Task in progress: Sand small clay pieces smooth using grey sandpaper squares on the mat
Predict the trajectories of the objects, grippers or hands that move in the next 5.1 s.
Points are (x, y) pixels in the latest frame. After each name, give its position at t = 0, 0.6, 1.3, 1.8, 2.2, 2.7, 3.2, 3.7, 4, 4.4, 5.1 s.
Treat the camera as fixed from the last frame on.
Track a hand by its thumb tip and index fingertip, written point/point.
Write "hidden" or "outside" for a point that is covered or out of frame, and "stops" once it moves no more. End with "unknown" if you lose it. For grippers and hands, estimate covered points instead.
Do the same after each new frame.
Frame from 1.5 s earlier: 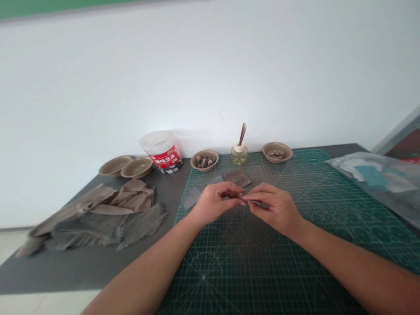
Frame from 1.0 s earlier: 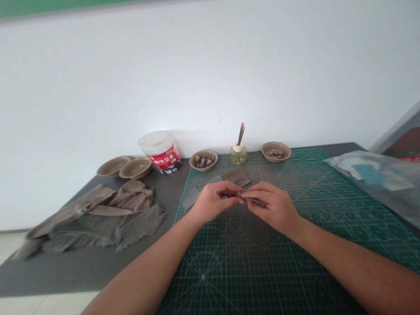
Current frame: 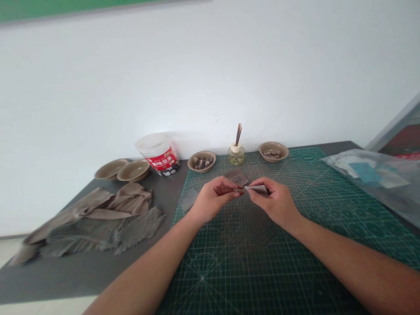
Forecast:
small brown clay piece: (241, 188) (240, 195) (240, 197) (238, 196) (240, 198) (240, 198) (239, 199) (242, 187) (241, 188) (238, 189) (238, 189)
worn grey sandpaper square: (257, 189) (254, 198) (254, 203) (252, 203) (253, 204) (253, 203) (252, 206) (258, 189) (259, 192) (250, 195) (245, 190)
left hand: (240, 196)/(235, 191) (243, 203)/(242, 193) (244, 204)/(243, 197) (241, 203)/(241, 195) (243, 204)/(242, 196) (243, 204)/(242, 197) (242, 205)/(243, 197) (241, 201)/(241, 193) (241, 198)/(239, 193) (243, 196)/(239, 194) (241, 194)/(237, 192)
right hand: (250, 192)/(250, 190) (247, 199)/(242, 197) (247, 202)/(241, 200) (246, 204)/(239, 201) (247, 203)/(241, 201) (246, 203)/(240, 200) (245, 205)/(240, 204) (252, 192)/(254, 190) (251, 192)/(248, 190) (249, 195)/(238, 188) (246, 198)/(234, 186)

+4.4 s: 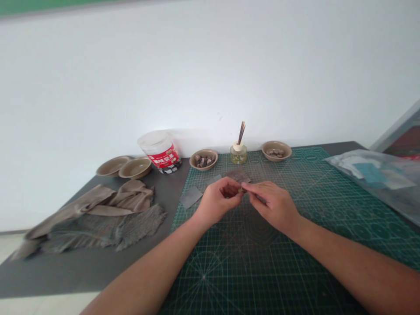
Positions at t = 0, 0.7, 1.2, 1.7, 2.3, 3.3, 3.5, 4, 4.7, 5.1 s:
worn grey sandpaper square: (253, 193) (247, 189) (246, 189) (246, 188) (251, 184) (242, 189) (243, 189) (244, 189) (246, 189) (249, 185)
left hand: (245, 195)/(241, 192) (243, 193)/(240, 191) (244, 192)/(239, 192) (242, 192)/(237, 192) (242, 189)/(236, 188) (241, 193)/(238, 194) (242, 193)/(238, 195) (244, 192)/(238, 195) (243, 194)/(233, 198) (241, 189)/(231, 192)
right hand: (252, 194)/(241, 187) (249, 197)/(236, 185) (249, 198)/(236, 186) (250, 196)/(237, 184) (252, 187)/(245, 175) (250, 197)/(237, 186) (249, 196)/(237, 186) (251, 195)/(237, 183) (251, 198)/(237, 184) (254, 189)/(241, 177)

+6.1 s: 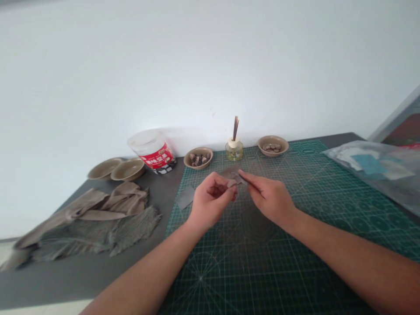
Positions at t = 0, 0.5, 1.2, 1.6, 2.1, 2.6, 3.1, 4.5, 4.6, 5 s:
small brown clay piece: (232, 184) (232, 182) (235, 185) (235, 189) (237, 190) (241, 191) (243, 196) (253, 205) (253, 208) (249, 210)
worn grey sandpaper square: (245, 181) (244, 186) (256, 192) (247, 214) (244, 217) (244, 218) (244, 218) (246, 218) (246, 217) (243, 215)
left hand: (238, 189)/(229, 190) (238, 186)/(232, 184) (236, 189)/(233, 181) (238, 199)/(237, 184) (238, 194)/(236, 187) (239, 197)/(240, 190) (241, 199)/(243, 195) (246, 229)/(248, 214) (248, 224)/(248, 211) (239, 222)/(246, 212)
right hand: (250, 185)/(239, 173) (251, 192)/(236, 178) (254, 189)/(258, 188) (246, 214)/(245, 212) (243, 209)/(240, 201) (243, 199)/(244, 194) (245, 206)/(245, 196) (255, 214)/(251, 204) (256, 219)/(251, 210) (258, 219)/(248, 213)

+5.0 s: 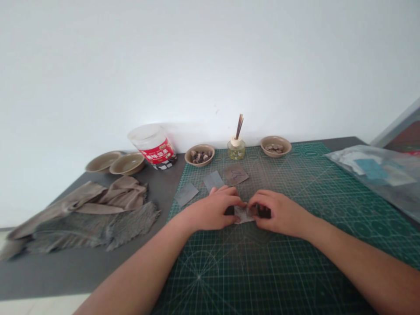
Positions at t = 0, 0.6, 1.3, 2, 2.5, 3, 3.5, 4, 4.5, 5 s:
right hand: (259, 219)/(249, 213) (252, 213)/(253, 216) (253, 215)/(255, 218) (252, 215)/(252, 219) (255, 214)/(256, 217) (255, 213)/(256, 217) (256, 214)/(259, 216) (256, 209)/(257, 211) (255, 212)/(257, 214) (254, 206)/(257, 208)

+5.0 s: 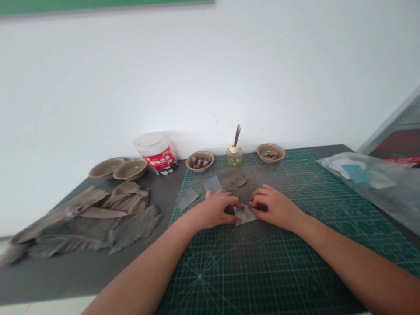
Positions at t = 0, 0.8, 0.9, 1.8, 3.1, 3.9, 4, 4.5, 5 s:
small brown clay piece: (250, 206) (251, 209) (255, 210) (252, 214) (243, 215) (250, 205) (250, 206) (254, 208) (244, 218)
left hand: (241, 225)/(241, 212) (241, 226)/(242, 212) (241, 226)/(241, 212) (241, 226)/(242, 213) (235, 212)/(240, 214) (242, 222)/(241, 213) (242, 223)/(241, 213) (241, 219)/(241, 213) (234, 212)/(239, 214)
right hand: (251, 209)/(254, 211) (256, 214)/(258, 216) (258, 216)/(259, 217) (254, 218)/(257, 219) (249, 223)/(250, 224) (253, 210)/(253, 210) (254, 212)/(256, 214) (255, 215)/(257, 217) (250, 224)/(251, 226)

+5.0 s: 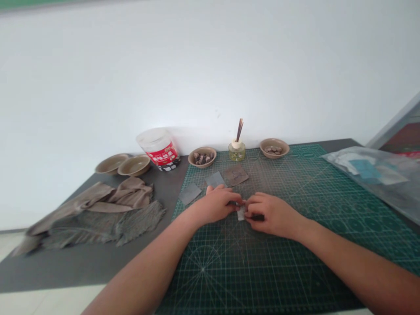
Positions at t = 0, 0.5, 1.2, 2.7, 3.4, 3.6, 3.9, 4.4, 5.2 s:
small brown clay piece: (247, 214) (243, 214) (261, 203) (255, 208) (255, 202) (255, 207) (250, 206) (252, 209) (247, 200)
left hand: (237, 207)/(242, 209) (239, 209)/(240, 211) (246, 218)/(245, 208) (245, 218)/(244, 208) (245, 219)/(245, 208) (246, 219)/(244, 208) (245, 218)/(244, 209) (244, 218)/(244, 208) (246, 209)/(249, 200)
right hand: (253, 219)/(254, 221) (247, 221)/(248, 222) (262, 208)/(264, 209) (264, 214)/(263, 215) (259, 209)/(261, 209) (261, 212)/(262, 212) (254, 213)/(254, 215) (257, 213)/(258, 214) (249, 206)/(251, 197)

